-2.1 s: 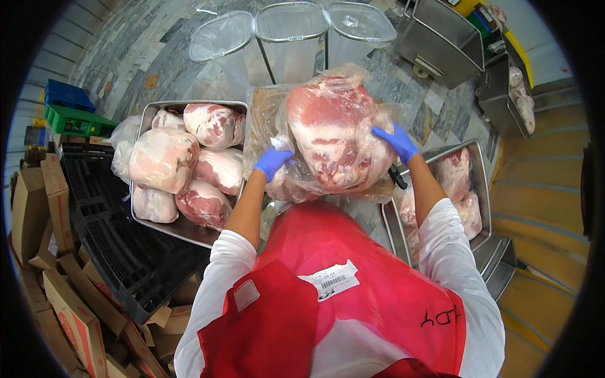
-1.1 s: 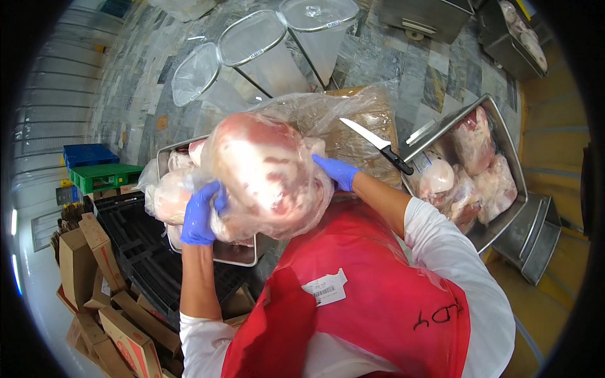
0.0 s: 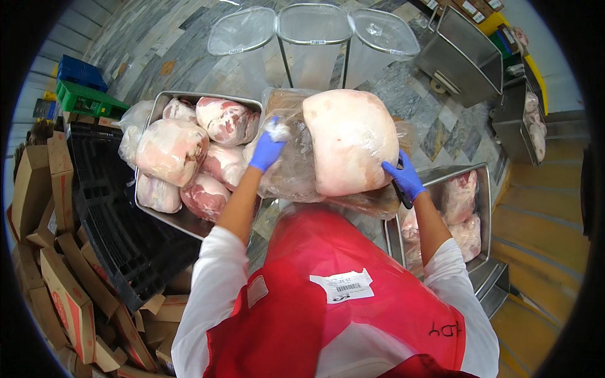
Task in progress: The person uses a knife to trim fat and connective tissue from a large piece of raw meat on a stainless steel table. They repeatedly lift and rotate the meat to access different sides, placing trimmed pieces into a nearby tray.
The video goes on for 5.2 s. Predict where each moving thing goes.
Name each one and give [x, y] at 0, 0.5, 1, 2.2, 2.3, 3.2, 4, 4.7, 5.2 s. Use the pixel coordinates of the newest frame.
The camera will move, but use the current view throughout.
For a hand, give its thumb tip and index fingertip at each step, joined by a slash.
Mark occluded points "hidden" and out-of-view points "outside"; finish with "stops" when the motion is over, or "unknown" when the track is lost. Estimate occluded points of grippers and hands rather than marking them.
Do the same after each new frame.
large raw pork leg: [351, 142] [353, 143] [354, 144] [354, 143] [354, 144] [300, 157] [353, 133] [360, 153] [386, 148]
clear plastic meat bag: [279, 165] [281, 177] [276, 177] [272, 181] [274, 181] [247, 175] [338, 150] [345, 171] [345, 175]
left hand: [286, 138]/[284, 123] [304, 169]/[304, 167] [314, 173]/[313, 171] [306, 154]/[308, 152] [307, 155]/[311, 153] [254, 154]/[261, 156] [361, 154]/[366, 149] [338, 169]/[338, 144] [327, 172]/[330, 148]
right hand: [383, 164]/[394, 147] [385, 166]/[394, 152] [386, 166]/[395, 153] [387, 165]/[391, 157] [387, 165]/[390, 157] [343, 172]/[336, 171] [370, 167]/[371, 146] [388, 138]/[383, 135] [370, 179]/[368, 176]

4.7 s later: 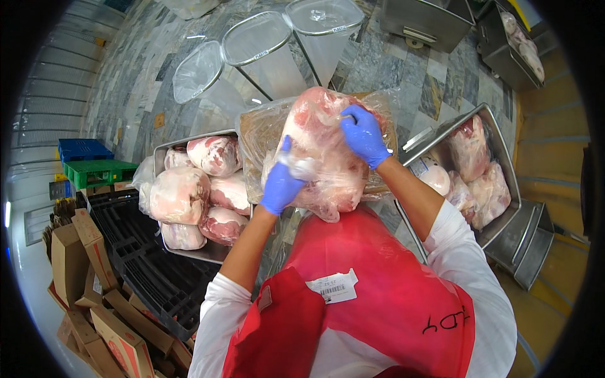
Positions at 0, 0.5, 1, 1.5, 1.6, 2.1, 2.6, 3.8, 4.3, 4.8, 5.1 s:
large raw pork leg: [324, 146] [332, 135] [335, 139] [324, 147] [327, 143] [329, 143] [324, 143] [322, 151] [325, 150] [320, 151] [317, 151]
clear plastic meat bag: [317, 170] [307, 177] [297, 169] [298, 191] [299, 191] [303, 185] [250, 204] [305, 159] [304, 141] [308, 126] [300, 136]
left hand: [309, 170]/[300, 147] [296, 179]/[290, 156] [299, 133]/[299, 123] [283, 224]/[281, 214] [284, 198]/[279, 178] [277, 152]/[276, 154] [197, 215]/[190, 207] [283, 147]/[291, 145] [288, 169]/[276, 147] [292, 142]/[287, 128] [275, 151]/[267, 137]
right hand: [346, 119]/[341, 119] [327, 174]/[324, 171] [320, 185]/[311, 172] [341, 184]/[329, 160] [338, 179]/[328, 166] [351, 199]/[348, 189] [322, 192]/[305, 175] [339, 135]/[345, 108] [351, 140]/[355, 135] [347, 139]/[349, 131] [352, 152]/[356, 131]

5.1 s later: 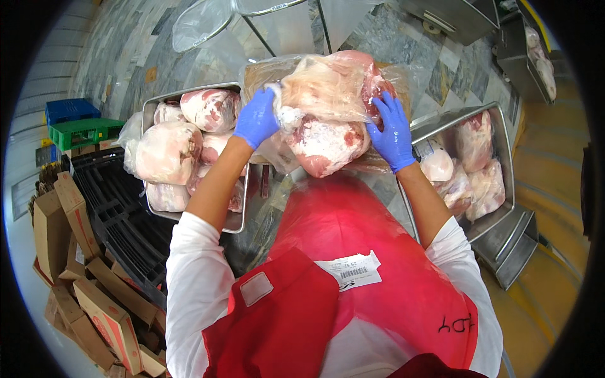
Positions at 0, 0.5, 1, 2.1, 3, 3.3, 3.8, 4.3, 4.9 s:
large raw pork leg: [333, 113] [330, 114] [344, 117] [346, 117] [349, 116] [350, 113] [339, 112] stops
clear plastic meat bag: [317, 94] [324, 83] [310, 111] [337, 140] [336, 143] [333, 139] [336, 140] [328, 139] [328, 141]
left hand: [285, 107]/[278, 91] [282, 86]/[274, 77] [296, 158]/[284, 153] [310, 110]/[324, 97] [330, 112]/[334, 80] [323, 109]/[321, 79] [304, 106]/[304, 78] [317, 99]/[312, 79] [318, 96]/[310, 83]
right hand: [369, 121]/[377, 100] [387, 100]/[386, 88] [334, 64]/[331, 46] [376, 153]/[385, 149] [364, 173]/[364, 157] [370, 171]/[373, 154] [373, 188]/[372, 176] [364, 149]/[360, 151] [367, 154]/[365, 158]

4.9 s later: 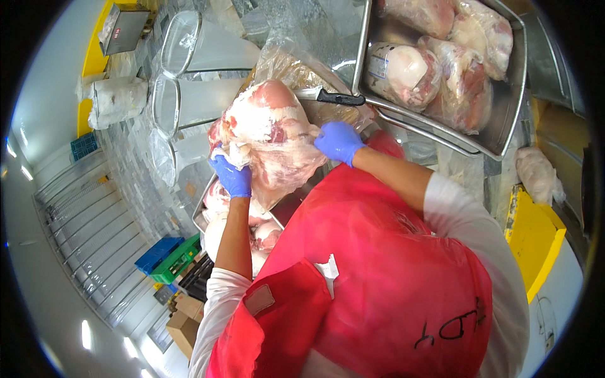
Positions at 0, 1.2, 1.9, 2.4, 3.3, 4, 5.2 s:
clear plastic meat bag: [276, 165] [304, 163] [309, 163] [306, 164] [306, 163] [314, 164] [315, 160]
left hand: [238, 148]/[227, 146] [297, 171]/[288, 144] [296, 170]/[291, 148] [284, 168]/[281, 163] [287, 166]/[284, 160] [279, 164]/[277, 157] [287, 162]/[286, 154]
right hand: [316, 140]/[326, 139] [320, 141]/[328, 143] [332, 129]/[335, 135] [323, 135]/[324, 132] [325, 149]/[329, 152] [331, 130]/[329, 129] [326, 131]/[328, 133]

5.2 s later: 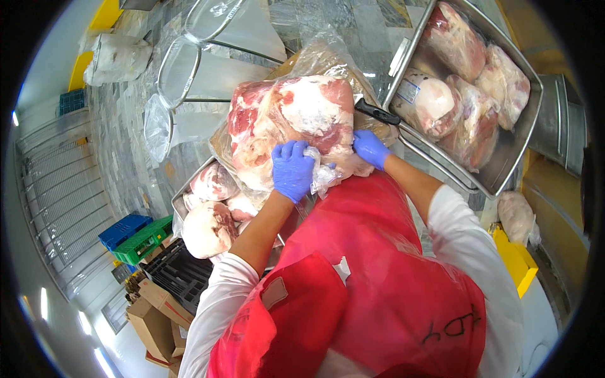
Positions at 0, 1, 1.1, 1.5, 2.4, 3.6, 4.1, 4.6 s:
large raw pork leg: [289, 127] [294, 126] [293, 124] [292, 124] [291, 129] [254, 229] stops
clear plastic meat bag: [334, 166] [332, 171] [337, 168] [345, 168] [368, 130] [319, 179] [275, 180] [247, 179]
left hand: [309, 163]/[308, 155] [303, 159]/[302, 152] [304, 157]/[302, 150] [308, 158]/[300, 149] [300, 149]/[299, 140] [260, 131]/[266, 115] [218, 135]/[233, 115] [171, 154]/[175, 139]
right hand: [348, 140]/[347, 142] [350, 155]/[351, 157] [359, 156]/[359, 161] [381, 156]/[380, 161] [445, 93]/[438, 94] [355, 118]/[348, 107] [276, 132]/[284, 107] [285, 135]/[291, 116]

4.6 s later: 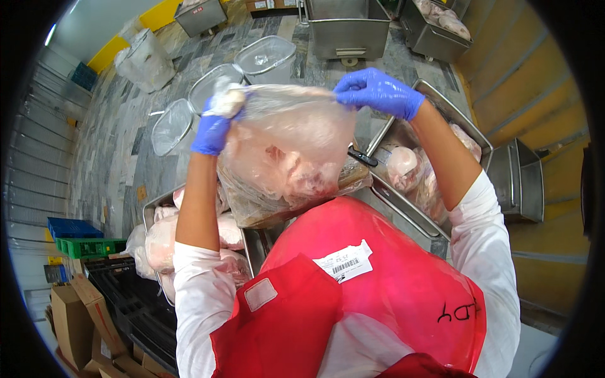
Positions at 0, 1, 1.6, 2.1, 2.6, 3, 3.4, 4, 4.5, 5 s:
large raw pork leg: [288, 161] [293, 155] [296, 154] [294, 151] stops
clear plastic meat bag: [288, 137] [288, 177] [281, 176] [279, 177] [289, 175] [295, 169] [298, 166] [300, 169] [293, 165] [292, 167]
black-handled knife: [359, 155] [359, 155] [359, 155] [359, 155] [359, 157] [361, 148] [336, 153] [342, 153] [327, 138] [313, 124]
left hand: [239, 100]/[244, 96] [269, 154]/[265, 150] [257, 138]/[245, 139] [254, 168]/[238, 165] [270, 162]/[255, 140] [274, 156]/[261, 131] [280, 160]/[285, 131] [286, 162]/[284, 157] [277, 149]/[265, 138] [282, 154]/[276, 156]
right hand: [339, 100]/[338, 101] [325, 154]/[323, 132] [328, 149]/[323, 128] [334, 133]/[332, 119] [370, 174]/[375, 167] [387, 179]/[390, 165] [371, 183]/[368, 163] [377, 184]/[372, 165] [360, 163]/[353, 148] [347, 140]/[341, 131]

